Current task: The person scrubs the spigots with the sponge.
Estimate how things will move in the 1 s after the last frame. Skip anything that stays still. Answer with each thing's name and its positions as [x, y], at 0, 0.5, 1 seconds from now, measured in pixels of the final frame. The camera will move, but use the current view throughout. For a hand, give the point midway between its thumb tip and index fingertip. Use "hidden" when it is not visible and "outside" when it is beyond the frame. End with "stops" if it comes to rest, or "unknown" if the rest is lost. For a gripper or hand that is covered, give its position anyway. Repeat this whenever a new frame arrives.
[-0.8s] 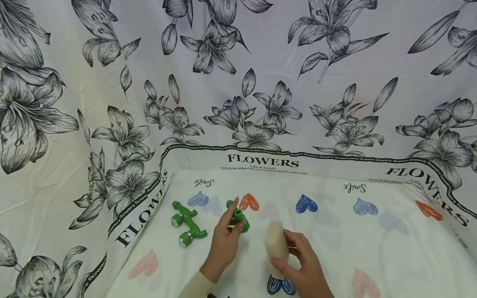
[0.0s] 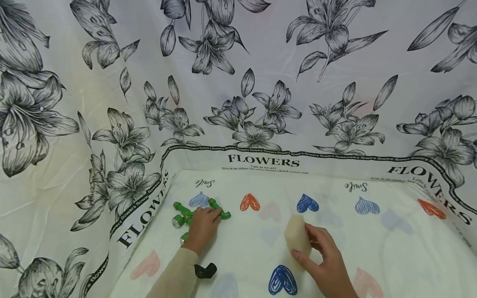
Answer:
beige sponge: [297, 238] [289, 245] [280, 267]
left hand: [216, 215] [216, 216] [222, 224]
right hand: [292, 238] [281, 247] [276, 273]

